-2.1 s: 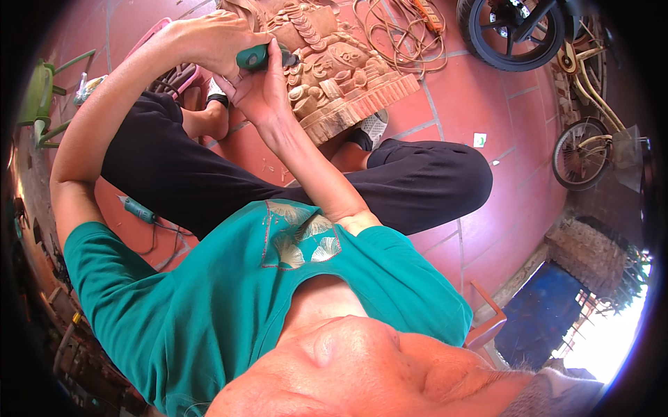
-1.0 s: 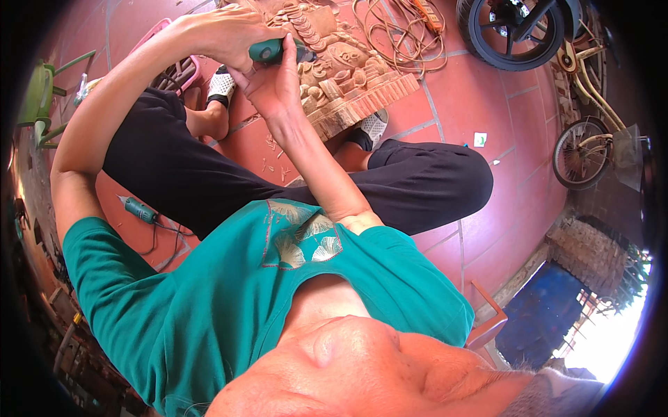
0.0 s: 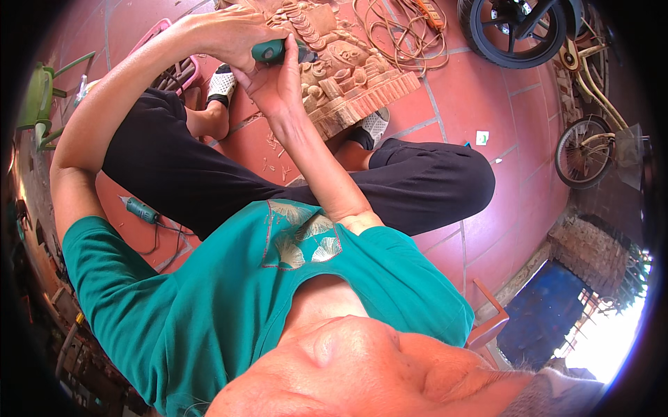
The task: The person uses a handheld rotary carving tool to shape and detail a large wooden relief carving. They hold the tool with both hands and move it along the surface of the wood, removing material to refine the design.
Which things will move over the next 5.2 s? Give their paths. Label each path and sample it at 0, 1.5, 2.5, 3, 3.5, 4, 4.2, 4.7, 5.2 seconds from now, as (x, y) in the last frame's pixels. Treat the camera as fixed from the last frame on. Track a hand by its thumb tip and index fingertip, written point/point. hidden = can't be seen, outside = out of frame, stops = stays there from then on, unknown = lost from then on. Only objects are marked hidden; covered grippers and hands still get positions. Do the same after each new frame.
left hand: (240, 62)/(283, 32) (240, 67)/(282, 32) (235, 69)/(274, 37) (230, 72)/(279, 35) (231, 72)/(281, 36) (231, 69)/(280, 35) (236, 65)/(279, 32) (239, 63)/(273, 31) (233, 71)/(269, 35)

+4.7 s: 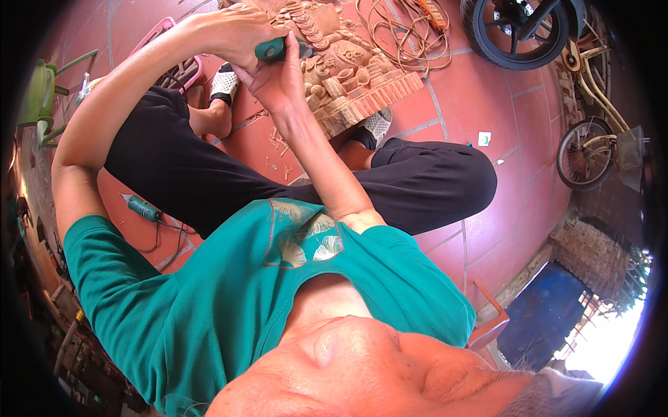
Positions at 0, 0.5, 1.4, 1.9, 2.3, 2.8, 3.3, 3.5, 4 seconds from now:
green handheld rotary carving tool: (281, 48) (276, 51) (274, 52) (273, 52) (274, 52) (273, 50) (280, 51) (275, 57) (270, 56)
left hand: (242, 62)/(276, 30) (236, 69)/(272, 34) (237, 65)/(268, 38) (233, 63)/(275, 34) (234, 64)/(273, 34) (234, 63)/(278, 32) (241, 61)/(292, 33) (239, 68)/(285, 37) (235, 68)/(284, 33)
right hand: (296, 33)/(259, 33) (291, 36)/(255, 35) (290, 36)/(253, 38) (287, 37)/(251, 38) (289, 37)/(251, 38) (289, 35)/(251, 35) (293, 34)/(256, 38) (290, 40)/(252, 46) (283, 44)/(248, 48)

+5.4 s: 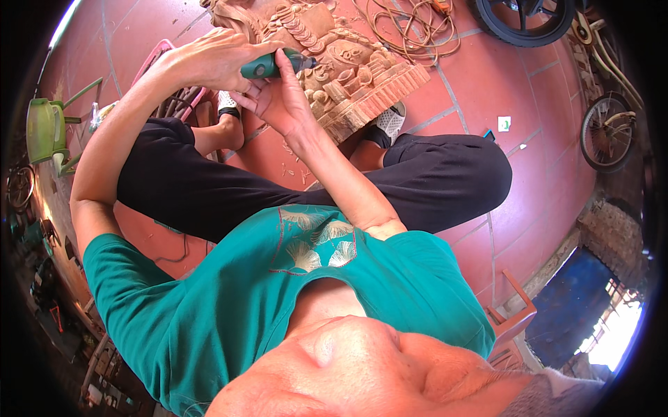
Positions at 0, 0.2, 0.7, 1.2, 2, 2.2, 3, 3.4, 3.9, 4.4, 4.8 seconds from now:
green handheld rotary carving tool: (272, 65) (272, 65) (271, 63) (272, 61) (272, 63) (271, 64) (275, 59) (276, 60) (278, 60) (280, 61) (291, 59)
left hand: (244, 77)/(280, 41) (242, 80)/(279, 42) (239, 80)/(280, 39) (244, 82)/(283, 36) (242, 87)/(278, 39) (242, 87)/(279, 41) (246, 78)/(286, 39) (243, 78)/(284, 39) (243, 74)/(286, 38) (245, 78)/(297, 36) (249, 65)/(306, 34)

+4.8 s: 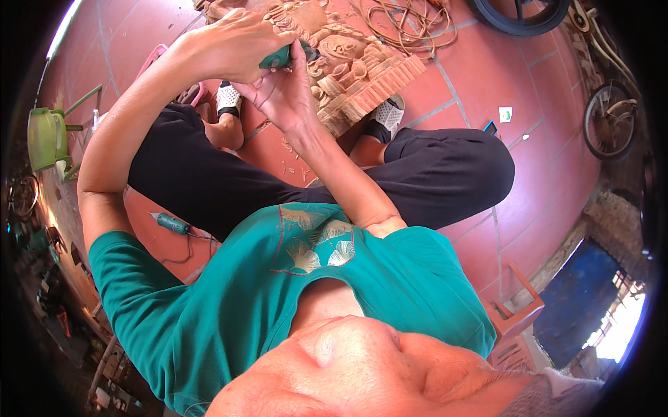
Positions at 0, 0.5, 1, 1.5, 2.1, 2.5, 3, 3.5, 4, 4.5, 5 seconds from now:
left hand: (241, 64)/(296, 30) (252, 57)/(293, 35) (255, 59)/(295, 36) (252, 63)/(296, 39) (251, 60)/(298, 35) (258, 65)/(290, 41) (254, 70)/(288, 43) (247, 71)/(293, 40) (249, 74)/(282, 46) (241, 72)/(293, 40) (241, 78)/(285, 45)
right hand: (299, 40)/(258, 40) (306, 39)/(264, 32) (305, 42)/(264, 34) (301, 44)/(266, 38) (301, 41)/(262, 36) (301, 44)/(264, 38) (296, 44)/(259, 40) (293, 45)/(257, 43) (292, 46)/(256, 45) (289, 47)/(252, 49) (284, 49)/(248, 50)

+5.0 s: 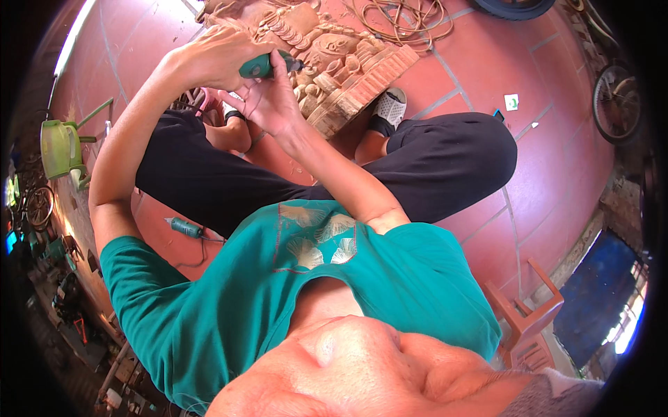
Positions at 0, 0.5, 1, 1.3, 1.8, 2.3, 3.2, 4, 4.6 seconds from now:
green handheld rotary carving tool: (266, 65) (255, 58) (263, 62) (260, 59) (277, 50) (285, 49) (292, 49) (294, 52) (293, 46)
left hand: (236, 79)/(275, 46) (230, 81)/(263, 37) (237, 85)/(264, 40) (232, 79)/(262, 37) (245, 62)/(282, 28) (262, 57)/(287, 31) (263, 56)/(298, 30) (267, 59)/(294, 38) (268, 53)/(293, 33)
right hand: (275, 49)/(243, 54) (262, 42)/(229, 54) (267, 49)/(248, 55) (265, 46)/(247, 52) (284, 35)/(260, 41) (294, 33)/(267, 37) (302, 35)/(273, 34) (305, 38)/(273, 35) (306, 32)/(275, 32)

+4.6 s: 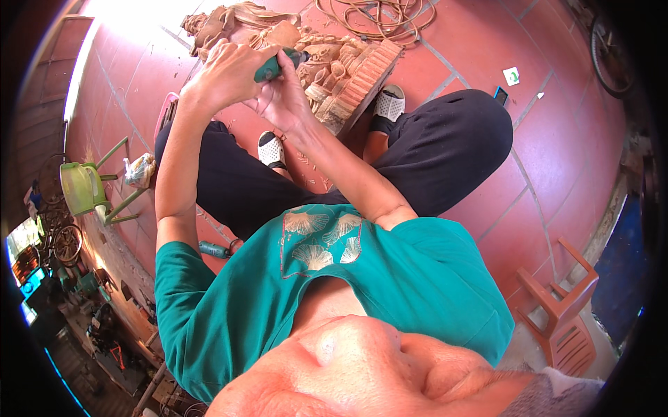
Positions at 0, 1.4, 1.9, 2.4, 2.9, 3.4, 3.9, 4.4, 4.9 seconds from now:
green handheld rotary carving tool: (276, 66) (275, 51) (275, 49) (274, 51) (273, 55) stops
left hand: (254, 77)/(272, 53) (246, 62)/(278, 32) (248, 61)/(275, 34) (247, 66)/(274, 35) (245, 72)/(270, 38) stops
right hand: (284, 50)/(257, 55) (284, 40)/(261, 42) (285, 40)/(262, 42) (283, 41)/(260, 43) (281, 43)/(258, 46) stops

